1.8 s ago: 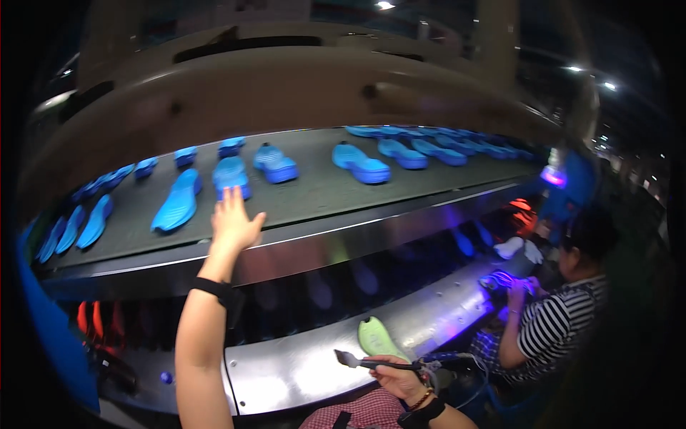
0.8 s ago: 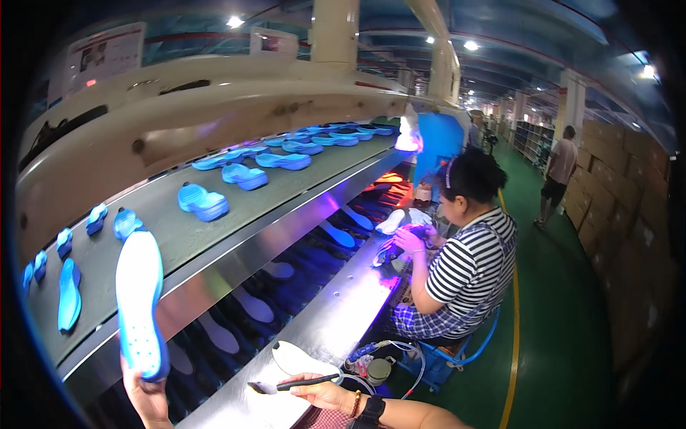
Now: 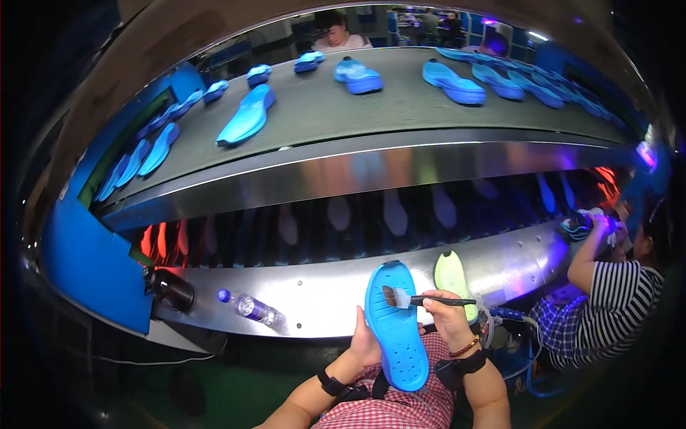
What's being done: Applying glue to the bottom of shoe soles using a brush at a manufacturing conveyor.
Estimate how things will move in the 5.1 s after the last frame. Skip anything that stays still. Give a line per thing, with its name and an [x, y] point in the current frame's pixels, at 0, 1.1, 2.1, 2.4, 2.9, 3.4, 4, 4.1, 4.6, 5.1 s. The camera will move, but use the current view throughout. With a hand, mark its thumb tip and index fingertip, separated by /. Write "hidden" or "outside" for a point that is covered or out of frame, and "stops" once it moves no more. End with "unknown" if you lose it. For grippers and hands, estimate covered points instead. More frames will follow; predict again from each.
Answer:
black-handled glue brush: [427, 300] [412, 325] [432, 350] [424, 337] [431, 341] [453, 353] [460, 344] [458, 320] [429, 325] [428, 359]
blue shoe sole: [396, 327] [392, 318] [340, 293] [343, 290] [425, 279] [425, 326] [411, 311] [412, 313] [388, 312] [365, 307]
left hand: [356, 305]/[410, 307] [348, 299]/[395, 294] [284, 300]/[343, 268] [283, 298]/[349, 267] [370, 310]/[399, 296] [398, 328]/[411, 329] [363, 320]/[384, 313] [356, 316]/[377, 313] [345, 291]/[386, 285] [316, 297]/[352, 280]
right hand: [426, 303]/[424, 294] [406, 335]/[399, 322] [428, 353]/[421, 339] [426, 346]/[419, 334] [430, 351]/[423, 340] [454, 362]/[441, 359] [461, 347]/[452, 338] [460, 336]/[454, 324] [427, 332]/[425, 322] [422, 361]/[419, 353]

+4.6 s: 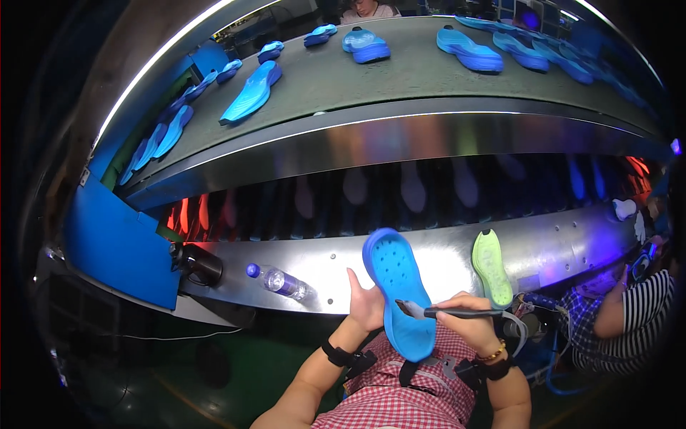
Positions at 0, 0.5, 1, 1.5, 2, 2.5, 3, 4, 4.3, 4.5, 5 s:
black-handled glue brush: [442, 312] [436, 351] [447, 323] [451, 351] [441, 332] [446, 326] [439, 350] [446, 340] [454, 343] [465, 340] [478, 343]
blue shoe sole: [399, 294] [375, 286] [371, 282] [369, 278] [410, 249] [400, 236] [395, 237] [410, 229] [456, 279] [456, 304] [442, 311]
left hand: [356, 267]/[401, 263] [325, 273]/[364, 255] [312, 272]/[356, 245] [307, 261]/[361, 236] [365, 290]/[408, 270] [358, 277]/[403, 259] [357, 275]/[408, 253] [365, 272]/[400, 253] [404, 282]/[428, 282] [424, 297]/[437, 307] [414, 306]/[422, 315]
right hand: [439, 320]/[437, 309] [429, 352]/[426, 343] [436, 343]/[433, 329] [447, 357]/[442, 343] [443, 337]/[439, 324] [439, 337]/[438, 322] [432, 347]/[429, 331] [439, 354]/[434, 342] [459, 346]/[446, 338] [465, 354]/[451, 348] [478, 347]/[463, 344]

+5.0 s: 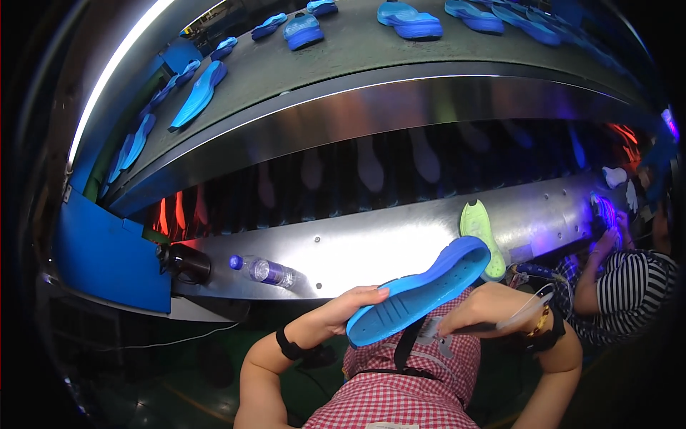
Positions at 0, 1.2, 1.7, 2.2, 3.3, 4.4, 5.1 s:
black-handled glue brush: [461, 328] [469, 225] [506, 262] [486, 244] [466, 250] [479, 259] [512, 247]
blue shoe sole: [420, 293] [417, 254] [379, 181] [234, 68] stops
blue shoe sole: [303, 32] [303, 32] [303, 32] [303, 32] [303, 32] [305, 41] [388, 93]
left hand: [388, 289]/[401, 298] [386, 268]/[406, 264] [324, 213]/[365, 196] [250, 68]/[263, 71] [349, 61]/[327, 62] [315, 67]/[302, 53] [337, 125]/[327, 111]
right hand: [461, 332]/[444, 329] [463, 231]/[462, 219] [508, 272]/[497, 256] [499, 250]/[484, 242] [506, 261]/[495, 256] [500, 263]/[489, 258] [511, 253]/[511, 240]

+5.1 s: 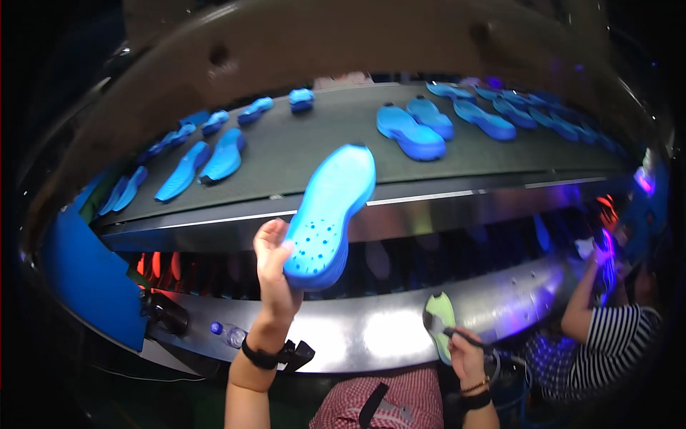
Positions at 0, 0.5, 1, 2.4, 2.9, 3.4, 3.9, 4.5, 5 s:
black-handled glue brush: [456, 335] [429, 344] [380, 348] [407, 355] [411, 365] [415, 390] [406, 370] [420, 402] [432, 394]
blue shoe sole: [328, 218] [372, 347] [374, 350] [373, 343] [340, 331] [331, 327] [342, 310] [412, 350] [403, 367]
left hand: [287, 240]/[283, 224] [347, 339]/[386, 339] [341, 340]/[378, 336] [329, 334]/[380, 325] [297, 337]/[352, 316] [281, 337]/[336, 309] [313, 336]/[362, 315] [372, 353]/[395, 350] [371, 362]/[391, 361]
right hand: [454, 340]/[455, 328] [428, 346]/[427, 336] [374, 352]/[373, 341] [401, 361]/[397, 351] [405, 372]/[402, 359] [412, 400]/[404, 390] [406, 375]/[400, 365] [422, 411]/[407, 405] [434, 401]/[422, 396]

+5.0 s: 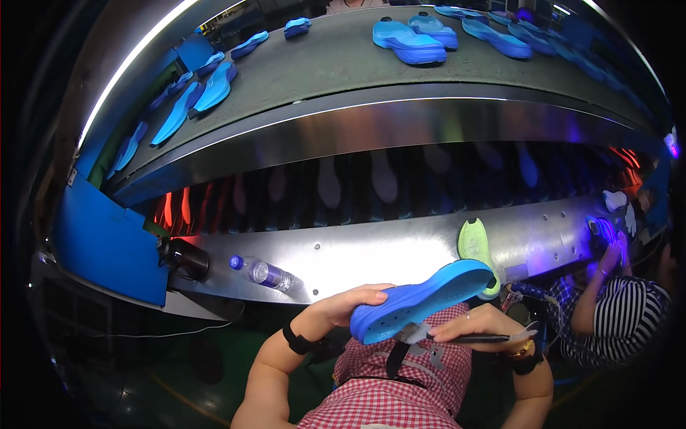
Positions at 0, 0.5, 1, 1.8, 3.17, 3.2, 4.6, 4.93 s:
black-handled glue brush: [452, 337] [466, 297] [444, 298] [431, 329] [446, 300] [443, 307] [457, 331] [472, 333]
blue shoe sole: [422, 301] [412, 284] [395, 290] [373, 267] [401, 218] [402, 220] [452, 284] [444, 290]
left hand: [385, 293]/[410, 293] [349, 285]/[387, 278] [355, 250]/[411, 253] [317, 256]/[372, 233] [365, 254]/[402, 241] [365, 253]/[401, 240] [423, 275]/[434, 284] [419, 279]/[425, 290]
right hand: [454, 347]/[441, 339] [465, 312]/[460, 297] [437, 306]/[436, 295] [418, 339]/[410, 326] [440, 316]/[436, 301] [438, 316]/[435, 301] [461, 341]/[447, 334] [475, 333]/[459, 334]

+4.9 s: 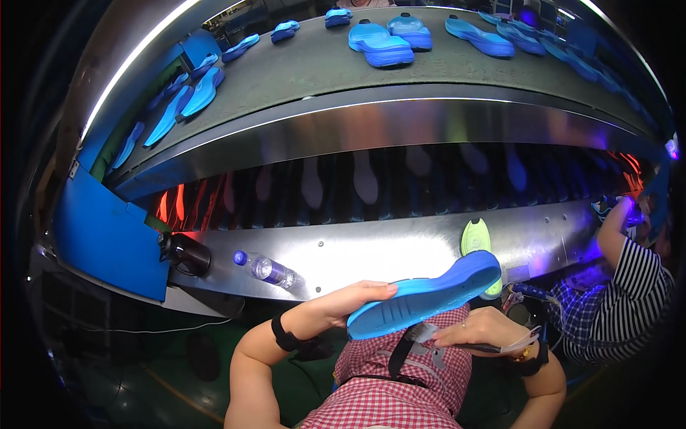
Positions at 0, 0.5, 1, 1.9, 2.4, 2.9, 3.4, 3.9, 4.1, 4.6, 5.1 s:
black-handled glue brush: [454, 341] [474, 315] [447, 294] [484, 276] [493, 274] [509, 266] [461, 257] [448, 243] [439, 273] [450, 281] [463, 280]
blue shoe sole: [426, 296] [419, 289] [436, 265] [314, 85] [270, 64] stops
blue shoe sole: [381, 45] [381, 45] [381, 45] [381, 45] [381, 45] [378, 94] [422, 265] [432, 277] [420, 267] [428, 275] [408, 255]
left hand: [399, 283]/[410, 293] [391, 282]/[401, 290] [393, 272]/[414, 273] [270, 109]/[323, 88] [412, 81]/[383, 55] [359, 144]/[364, 126] [386, 258]/[429, 252] [387, 265]/[435, 257] [377, 262]/[414, 250] [376, 258]/[424, 249] [351, 259]/[413, 237]
right hand: [458, 341]/[440, 341] [473, 325]/[463, 315] [447, 294]/[442, 285] [490, 279]/[484, 270] [501, 275]/[490, 272] [505, 273]/[507, 259] [459, 262]/[457, 251] [442, 246]/[438, 238] [433, 279]/[432, 264] [443, 290]/[436, 276] [456, 290]/[453, 273]

